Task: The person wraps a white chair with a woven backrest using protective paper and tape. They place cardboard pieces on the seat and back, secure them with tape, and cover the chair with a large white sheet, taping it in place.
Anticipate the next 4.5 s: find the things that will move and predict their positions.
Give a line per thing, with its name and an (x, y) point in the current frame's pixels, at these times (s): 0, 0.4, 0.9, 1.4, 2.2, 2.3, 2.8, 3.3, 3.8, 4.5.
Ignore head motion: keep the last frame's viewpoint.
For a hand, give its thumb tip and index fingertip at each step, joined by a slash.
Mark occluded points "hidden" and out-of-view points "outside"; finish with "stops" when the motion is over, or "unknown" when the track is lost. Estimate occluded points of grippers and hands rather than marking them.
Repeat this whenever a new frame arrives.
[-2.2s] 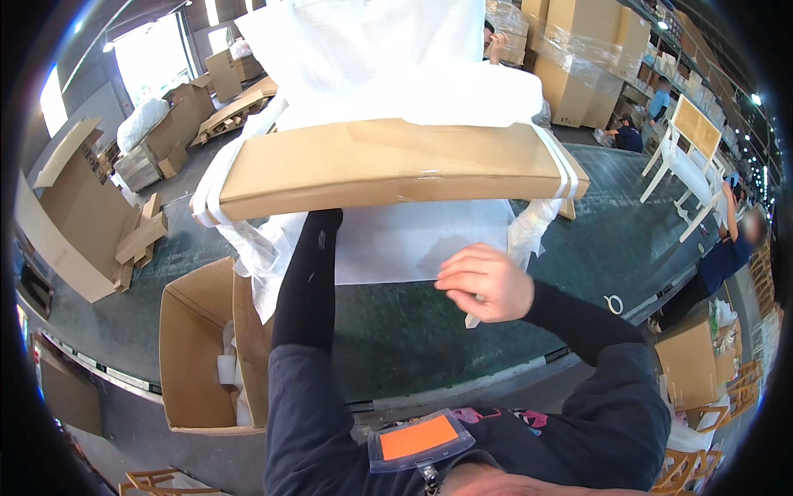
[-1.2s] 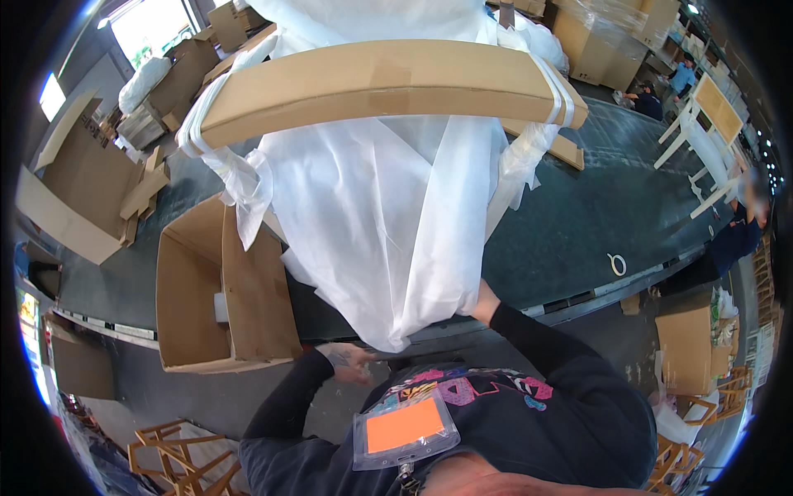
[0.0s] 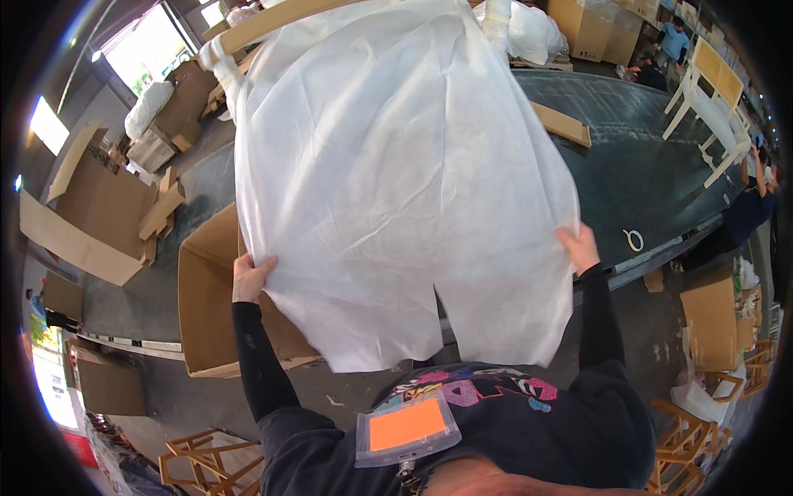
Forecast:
large white sheet: (403, 186) (382, 185) (378, 154) stops
white foam sleeve: hidden hidden hidden hidden hidden hidden hidden hidden (212, 201) (489, 258)
white foam sleeve: hidden hidden hidden hidden hidden hidden hidden hidden (212, 229) (492, 250)
bunch of white foam sleeves: hidden hidden (248, 308) (281, 290) (222, 184) (257, 187) (257, 187) (257, 187) hidden hidden
left hand: (273, 253)/(271, 246) (325, 288)/(306, 280) (319, 341)/(307, 341) (310, 305)/(309, 304) (228, 156)/(217, 160) (238, 157)/(228, 157) (281, 309)/(274, 299) (288, 309)/(278, 302) (248, 251)/(244, 225) (459, 226)/(483, 212)
right hand: (555, 231)/(553, 225) (546, 286)/(549, 280) (392, 338)/(397, 337) (273, 285)/(278, 280) (234, 147)/(235, 140) (235, 133)/(237, 125) (242, 264)/(236, 255) (341, 301)/(346, 292) (279, 235)/(262, 192) (469, 286)/(483, 262)

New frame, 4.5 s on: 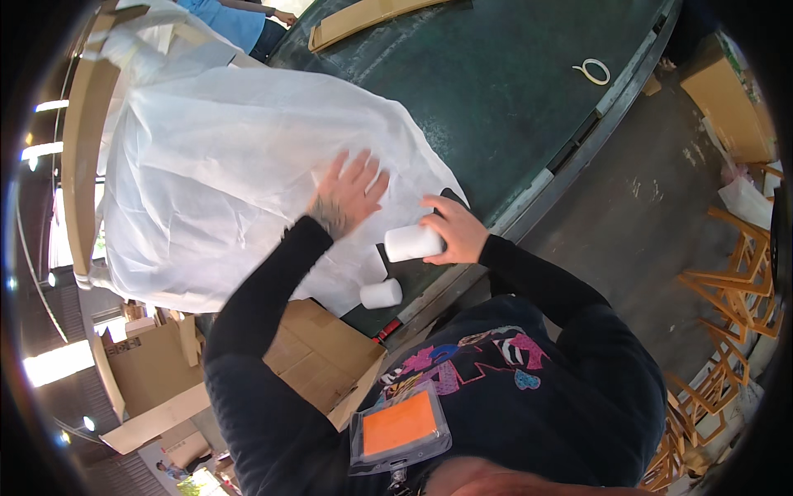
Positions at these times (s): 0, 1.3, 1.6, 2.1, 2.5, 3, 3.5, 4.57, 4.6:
white chair with taped-on cardboard: (186, 167) (183, 156) (182, 155) (171, 212) (172, 261) stops
large white sheet: (248, 174) (212, 173) (210, 164) (272, 230) (252, 228) (252, 228) (239, 230) (187, 315) (188, 310)
white foam sleeve: (413, 243) (385, 206) (359, 195) (348, 183) (348, 197) stops
white foam sleeve: (380, 294) (380, 294) (380, 294) (380, 294) (380, 350) (327, 337) (334, 322) (273, 348) (275, 350)
left hand: (373, 210)/(384, 179) (293, 153)/(292, 149) (295, 156)/(293, 151) (296, 148)/(291, 136) (390, 342)/(355, 329) (328, 318)/(322, 316) (270, 273)/(268, 270) (231, 341)/(233, 320) (227, 335)/(230, 316)
right hand: (429, 257)/(426, 223) (397, 213)/(395, 205) (377, 191)/(364, 188) (382, 180)/(359, 194) (390, 295)/(391, 299) (341, 352)/(341, 322) (348, 337)/(345, 307) (298, 349)/(285, 322) (301, 350)/(288, 323)

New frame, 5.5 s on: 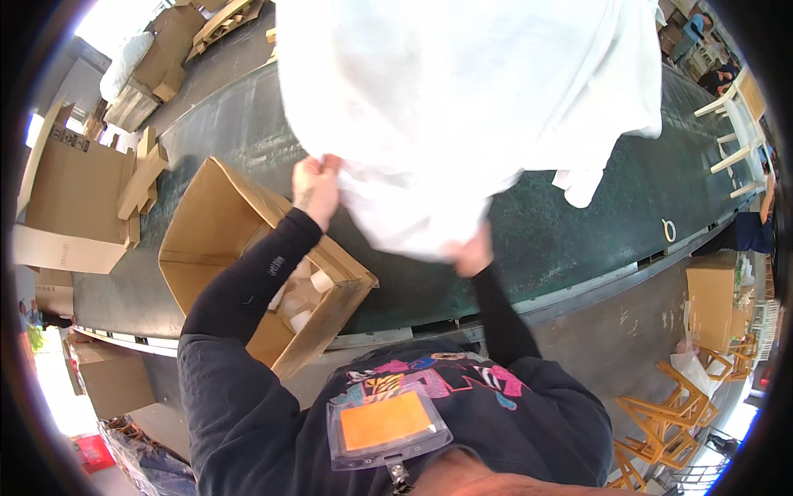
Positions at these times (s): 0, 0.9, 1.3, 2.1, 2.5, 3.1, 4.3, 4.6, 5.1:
white chair with taped-on cardboard: (458, 50) (458, 50) (443, 44) (447, 38) (447, 39) (438, 55) (455, 6) (456, 70) (547, 96)
large white sheet: (452, 99) (433, 96) (431, 81) (444, 64) (444, 69) (430, 84) (475, 76) (475, 76) (460, 151)
white foam sleeve: (582, 188) (582, 188) (582, 188) (582, 188) (582, 188) (582, 188) (582, 188) (582, 188) (545, 237)
white foam sleeve: hidden (409, 276) (381, 190) (348, 156) (351, 126) (363, 221) (370, 235) (370, 235) (363, 255)
left hand: (326, 155)/(335, 159) (319, 194)/(308, 189) (309, 136)/(316, 126) (364, 189)/(369, 188) (352, 148)/(368, 132) (349, 159)/(359, 145) (352, 177)/(347, 159) (303, 206)/(299, 188) (240, 133)/(216, 118)
right hand: (468, 224)/(470, 194) (414, 299)/(408, 262) (373, 236)/(365, 173) (342, 199)/(330, 137) (350, 153)/(348, 102) (353, 237)/(369, 215) (523, 207)/(518, 209) unknown

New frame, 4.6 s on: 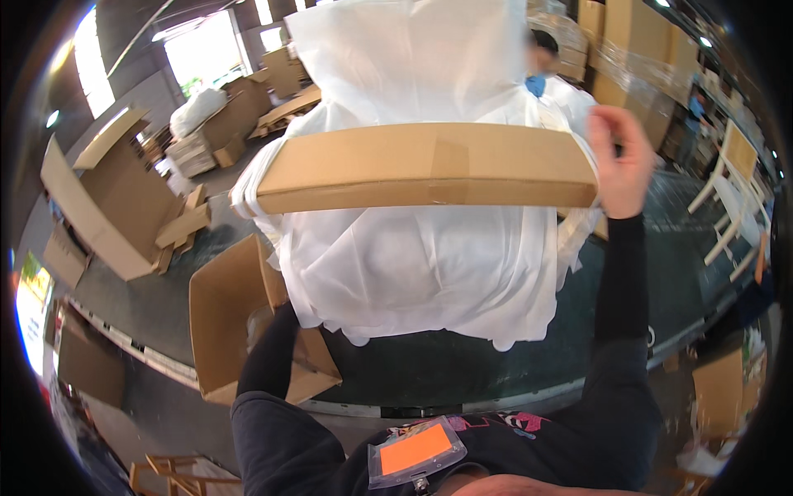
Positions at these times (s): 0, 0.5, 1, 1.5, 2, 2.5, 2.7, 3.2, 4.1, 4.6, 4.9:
white chair with taped-on cardboard: (421, 205) (416, 206) (420, 238) (425, 278) (415, 287) (411, 275) (424, 278) (419, 274) (418, 280) (415, 269) (412, 271)
large white sheet: (421, 260) (425, 271) (426, 331) (425, 151) (398, 186) (384, 141) (396, 137) (399, 102) (399, 100) (388, 117) (380, 129)
white foam sleeve: (503, 342) (521, 363) hidden hidden hidden hidden hidden hidden hidden hidden hidden
left hand: (308, 287)/(309, 274) (277, 217)/(266, 202) (261, 275)/(250, 267) (241, 330)/(232, 313) (238, 330)/(235, 315) (258, 339)/(240, 327) (249, 341)/(236, 326) (230, 336)/(225, 318) (221, 339)/(220, 324) (224, 335)/(219, 324) (229, 339)/(220, 325)
right hand: (595, 130)/(598, 119) (545, 218)/(548, 206) (578, 271)/(583, 262) (588, 338)/(610, 317) (589, 346)/(608, 327) (615, 351)/(620, 321) (602, 361)/(612, 331) (560, 356)/(592, 331) (567, 372)/(605, 346) (560, 367)/(599, 342) (563, 365)/(597, 340)

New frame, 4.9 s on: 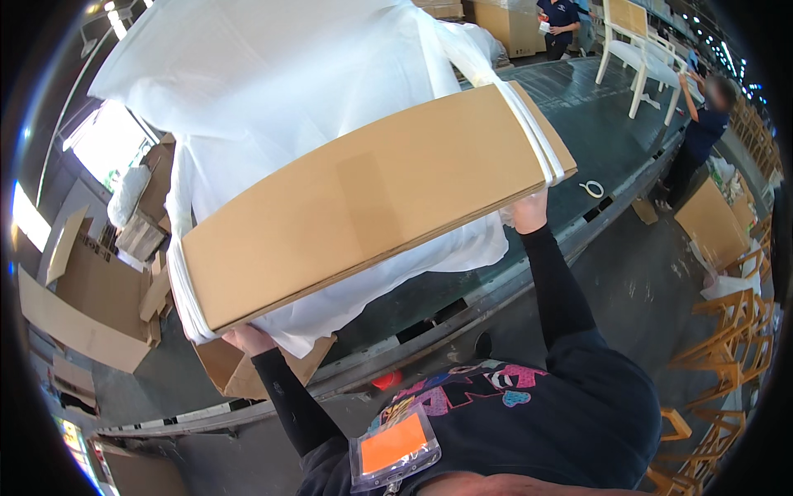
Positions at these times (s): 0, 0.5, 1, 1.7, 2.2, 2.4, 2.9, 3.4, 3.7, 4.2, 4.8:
white chair with taped-on cardboard: (359, 192) (355, 197) (363, 203) (343, 192) (348, 180) (330, 162) (336, 171) (314, 156) stops
large white sheet: (291, 81) (297, 98) (305, 99) (279, 95) (358, 236) (346, 204) (490, 46) stops
open cardboard box: (260, 366) (260, 366) (260, 366) (260, 366) (260, 366) (260, 366) (260, 366) (257, 341) (322, 350) (478, 298) (548, 262)
left hand: (232, 306)/(221, 301) (233, 307)/(221, 300) (230, 309)/(219, 302) (230, 306)/(218, 300) (226, 254)/(215, 247) (223, 218)/(214, 213) (259, 300)/(226, 275) (267, 360)/(256, 352) (359, 350)/(345, 344) (506, 309)/(494, 307) (584, 273)/(568, 258)
right hand: (502, 182)/(518, 154) (507, 181)/(523, 155) (512, 185)/(519, 164) (487, 180)/(503, 152) (456, 138)/(456, 126) (429, 112)/(430, 107) (436, 114)/(459, 92) (462, 311)/(464, 305) (519, 273)/(521, 269) (578, 203)/(583, 196) (577, 208)/(579, 206)

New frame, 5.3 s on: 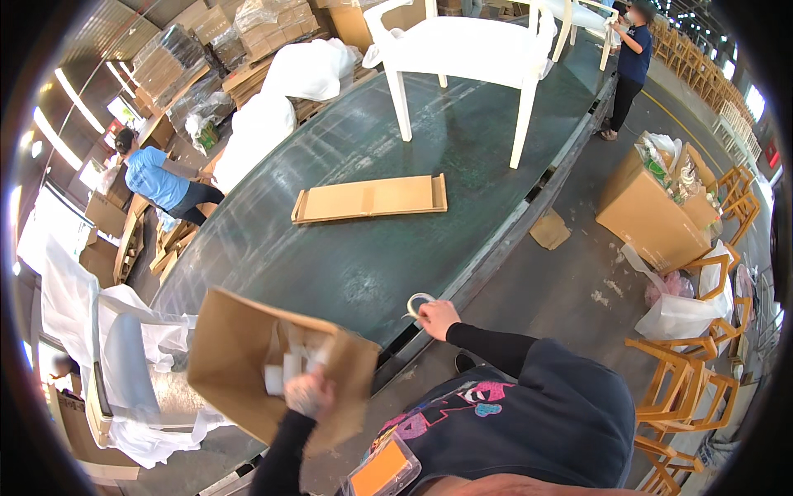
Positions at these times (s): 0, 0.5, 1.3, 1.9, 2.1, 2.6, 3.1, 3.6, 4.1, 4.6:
open cardboard box: (283, 370) (268, 264) (407, 90) stops
roll of masking tape: (421, 306) (420, 268) (417, 274) stops
white chair with woven backrest: (465, 52) (465, 52) (486, 41) (491, 69) (478, 87) (474, 59) stops
long folded cardboard piece: (369, 198) (369, 198) (369, 198) (369, 198) (369, 198) (377, 204) (386, 183) (483, 168) outside (441, 32)
left hand: (330, 385)/(320, 374) (268, 303)/(253, 296) (378, 27)/(362, 30) (422, 43)/(407, 41) (422, 68)/(400, 58) (409, 297)/(396, 295) (366, 274)/(352, 281) (378, 223)/(373, 227) (314, 19)/(320, 18) (360, 22)/(363, 32)
right hand: (417, 321)/(421, 318) (419, 267)/(414, 255) (540, 47)/(560, 30) (565, 34)/(562, 38) (563, 32)/(554, 33) (454, 211)/(444, 203) (448, 170)/(443, 159) (544, 94)/(547, 77) outside outside/(527, 9)

